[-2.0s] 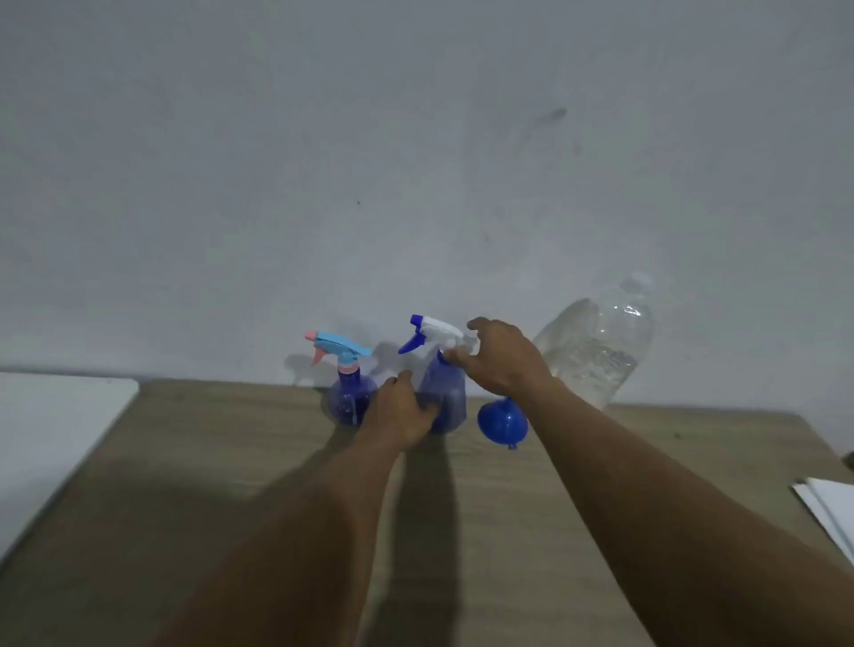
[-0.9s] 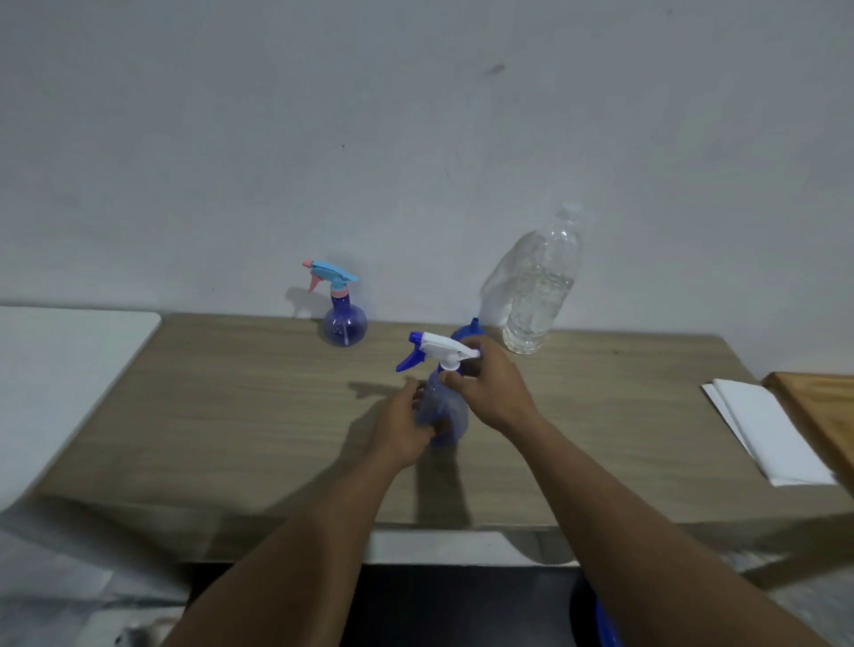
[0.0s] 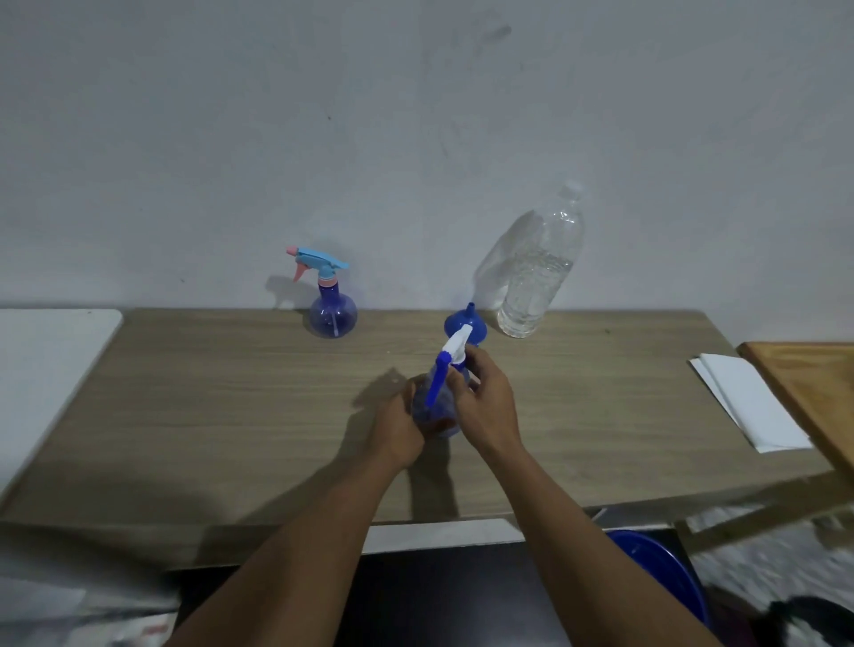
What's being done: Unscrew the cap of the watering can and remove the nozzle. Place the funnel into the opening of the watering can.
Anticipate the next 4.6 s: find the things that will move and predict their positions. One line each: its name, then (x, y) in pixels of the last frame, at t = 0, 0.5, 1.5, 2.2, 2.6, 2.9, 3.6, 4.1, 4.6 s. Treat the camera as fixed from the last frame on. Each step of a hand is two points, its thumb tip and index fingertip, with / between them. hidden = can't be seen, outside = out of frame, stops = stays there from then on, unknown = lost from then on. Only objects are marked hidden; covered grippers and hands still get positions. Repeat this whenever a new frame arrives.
translucent blue spray bottle body: (431, 406) (432, 402) (435, 395) (431, 395) (433, 398) (437, 400) (427, 384) stops
white and blue spray nozzle: (451, 352) (452, 353) (453, 350) (453, 349) (447, 339) (449, 313) (551, 242) (507, 353) (488, 397)
left hand: (428, 419)/(430, 388) (439, 424)/(435, 385) (442, 418)/(440, 372) (432, 410)/(426, 370) (433, 385)/(438, 379) (426, 379)/(437, 381) (432, 415)/(420, 369) (439, 410)/(419, 364) (439, 404)/(416, 361)
right hand: (447, 370)/(452, 348) (447, 369)/(460, 352) (451, 369)/(454, 346) (448, 367)/(453, 349) (454, 356)/(456, 330) (456, 331)/(460, 305) (544, 256)/(565, 218) (517, 365)/(519, 354) (512, 420)/(515, 383)

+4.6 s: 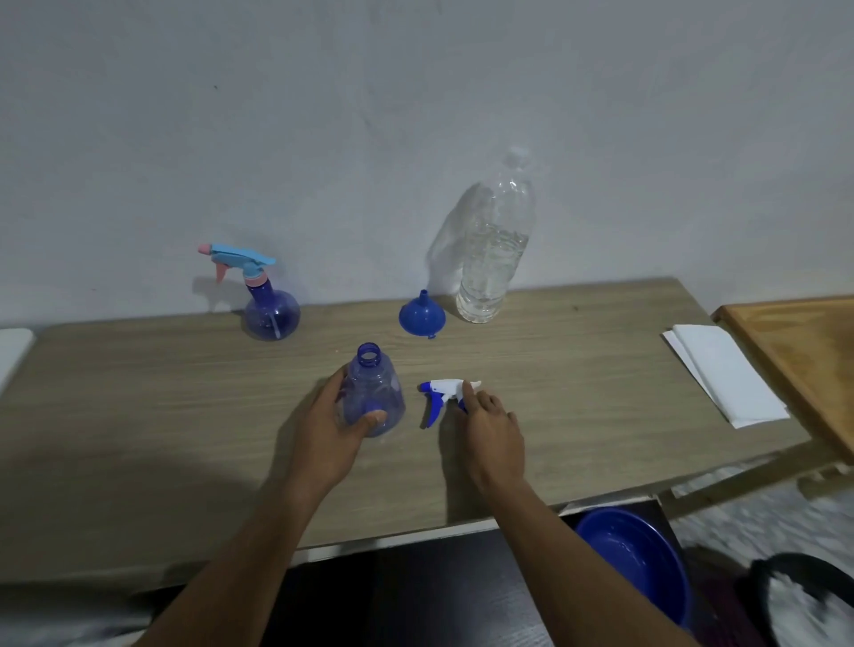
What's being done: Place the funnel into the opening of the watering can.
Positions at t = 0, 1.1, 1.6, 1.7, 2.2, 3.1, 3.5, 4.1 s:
blue funnel: (422, 315) (414, 313) (416, 306) (417, 302) (379, 315) (363, 332) stops
left hand: (383, 410)/(356, 363) (386, 407)/(359, 362) (386, 409)/(353, 367) (384, 411)/(354, 368) (380, 416)/(352, 368) (376, 416)/(365, 366) (384, 413)/(361, 370) (448, 385)/(435, 379)
right hand: (471, 417)/(473, 376) (411, 326)/(425, 303) (406, 310)/(430, 281) (406, 307)/(426, 272) (370, 336)/(401, 278) (346, 360)/(391, 298) (339, 364)/(390, 299) (475, 265)/(500, 230)

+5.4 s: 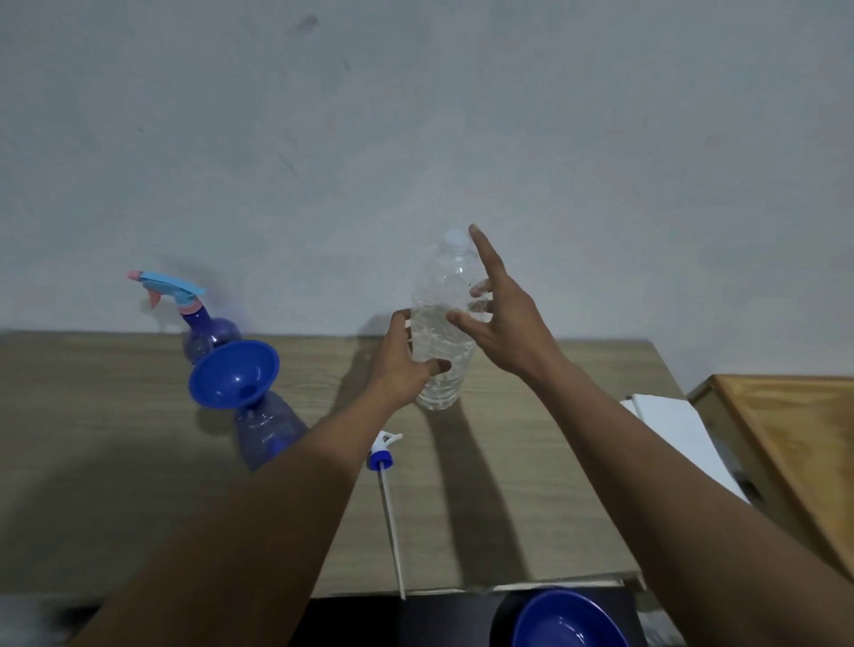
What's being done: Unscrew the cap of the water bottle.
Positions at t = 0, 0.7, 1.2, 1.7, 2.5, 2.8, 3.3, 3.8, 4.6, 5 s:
clear plastic water bottle: (446, 321) (467, 406) (463, 395) (463, 393) (465, 381) (465, 381) (466, 376) (468, 375) (468, 370) (468, 366)
white bottle cap: (456, 240) (483, 322) (479, 321) (483, 318) (480, 305) (481, 304) (482, 300) (489, 293) (540, 304) (507, 485)
left hand: (455, 367)/(423, 321) (494, 449)/(440, 379) (488, 439)/(438, 374) (512, 429)/(443, 367) (505, 417)/(440, 365) (503, 414)/(438, 364) (503, 411)/(434, 360) (510, 412)/(435, 356) (499, 409)/(432, 353) (492, 418)/(434, 361)
right hand: (445, 310)/(474, 228) (478, 419)/(505, 321) (461, 326)/(483, 314) (471, 323)/(490, 306) (476, 305)/(484, 298) (474, 303)/(481, 292) (468, 302)/(484, 285) (483, 294)/(479, 279) (530, 310)/(533, 289) (504, 491)/(504, 469)

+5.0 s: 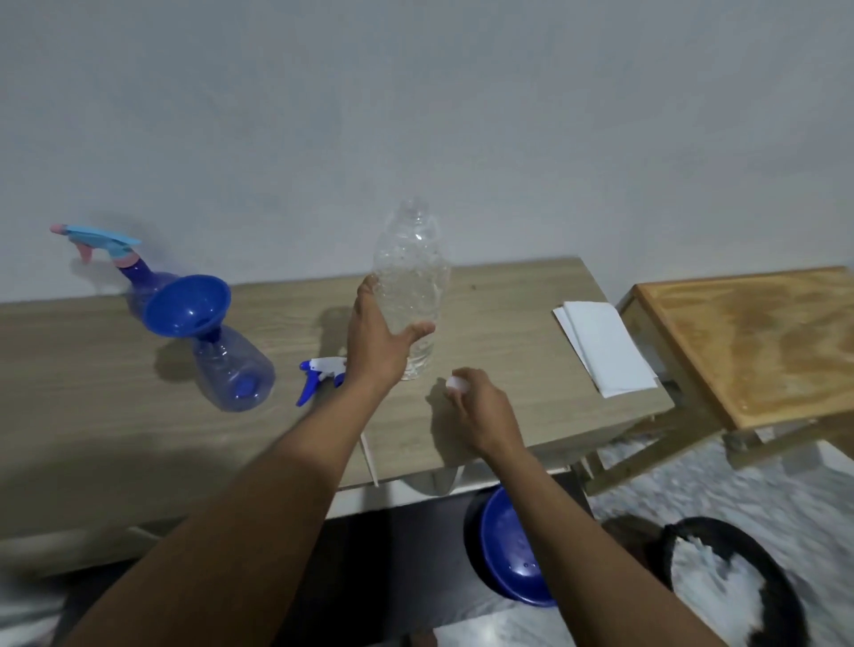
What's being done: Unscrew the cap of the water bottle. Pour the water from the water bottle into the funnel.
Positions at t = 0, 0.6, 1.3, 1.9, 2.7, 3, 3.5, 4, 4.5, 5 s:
clear plastic water bottle: (410, 282) (408, 283) (375, 303) (306, 298) (202, 359) (212, 354) (227, 344) (237, 338) (247, 334) (237, 335)
white bottle cap: (456, 384) (444, 405) stops
left hand: (435, 324)/(379, 282) (433, 327)/(375, 276) (252, 314)/(125, 310) (223, 312)/(167, 287) (221, 316)/(158, 284) stops
right hand: (454, 389)/(454, 374) (452, 352)/(461, 319) (377, 284)/(423, 219) (327, 260)/(320, 165) (261, 309)/(216, 216) (258, 302)/(210, 218) (262, 310)/(191, 236) (264, 309)/(189, 243) (269, 309)/(195, 247) (266, 308)/(187, 249)

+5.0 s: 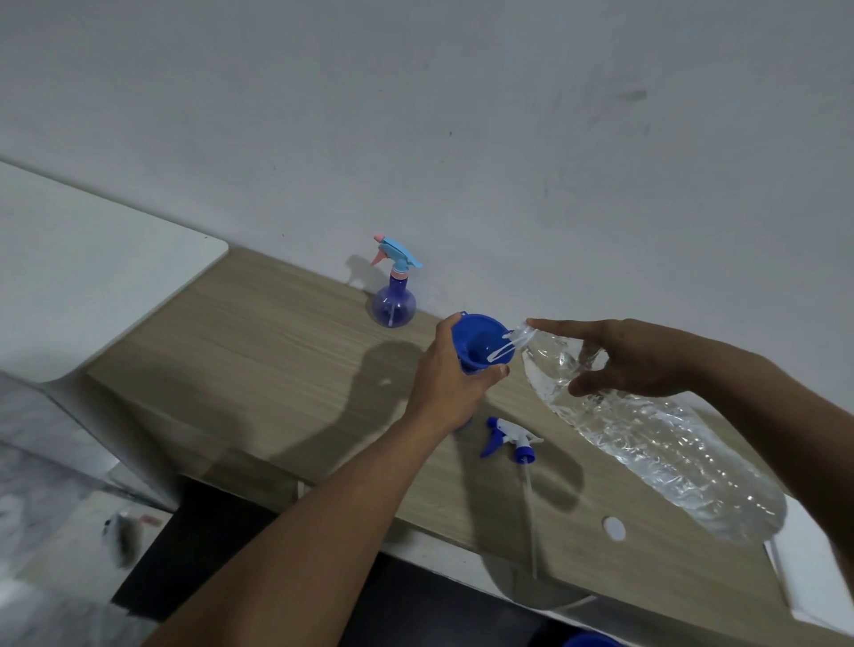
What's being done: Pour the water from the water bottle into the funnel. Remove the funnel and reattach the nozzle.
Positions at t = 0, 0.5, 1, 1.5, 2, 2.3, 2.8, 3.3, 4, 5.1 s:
translucent blue spray bottle body: hidden hidden hidden (472, 415) (477, 402) (483, 400) (485, 397) (465, 393) (456, 394) (439, 386)
clear plastic water bottle: (647, 434) (656, 434) (663, 432) (610, 416) (590, 357) (580, 347) stops
left hand: (507, 368)/(463, 314) (507, 368)/(463, 314) (508, 368)/(466, 313) (509, 370)/(471, 319) (508, 367)/(474, 319) (509, 365)/(475, 317) (512, 366)/(481, 313) (483, 386)/(450, 338) (471, 393)/(460, 364) (455, 395)/(449, 358)
right hand: (562, 384)/(525, 311) (567, 385)/(529, 311) (572, 383)/(532, 310) (553, 379)/(536, 299) (582, 335)/(623, 272) (575, 334)/(617, 290) (584, 356)/(665, 295) (495, 347)/(530, 297) (457, 357)/(476, 293) (460, 361)/(483, 337)

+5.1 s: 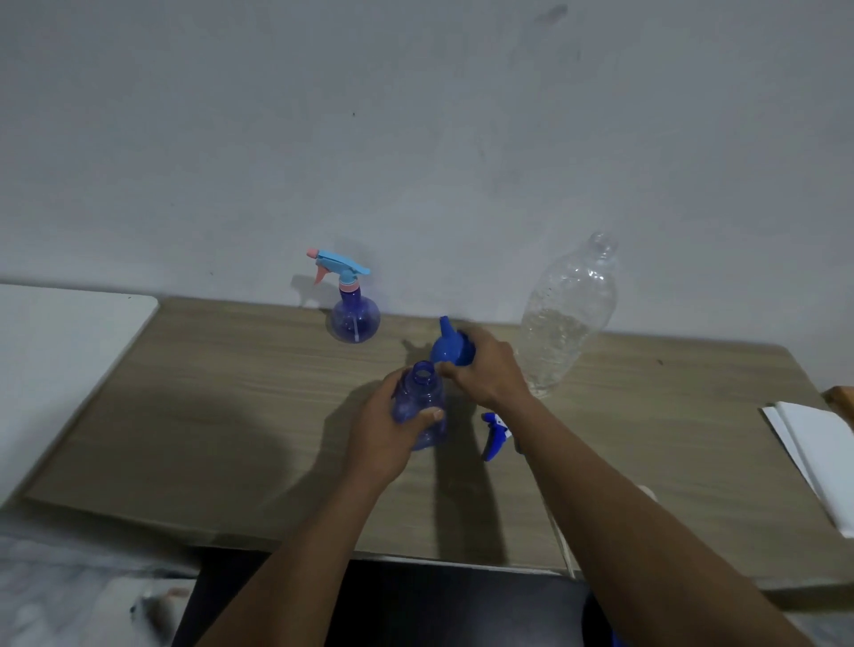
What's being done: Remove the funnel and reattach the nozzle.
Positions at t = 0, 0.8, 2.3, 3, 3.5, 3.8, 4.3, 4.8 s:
white and blue spray nozzle: (496, 427) (500, 429) (418, 349) (413, 356) (419, 348) (431, 349) stops
blue funnel: (452, 345) (450, 396) stops
left hand: (439, 411)/(422, 371) (433, 417)/(423, 381) (439, 421)/(429, 389) (427, 422)/(427, 388) (435, 423)/(422, 388) (431, 423)/(420, 387) (417, 430)/(423, 396) (428, 427)/(421, 384)
right hand: (437, 368)/(457, 332) (508, 446)/(502, 424) (417, 366)/(422, 339) (421, 377)/(422, 371) (416, 383)/(420, 376) (411, 381)/(422, 372) (411, 386)/(425, 372) (419, 384)/(424, 385)

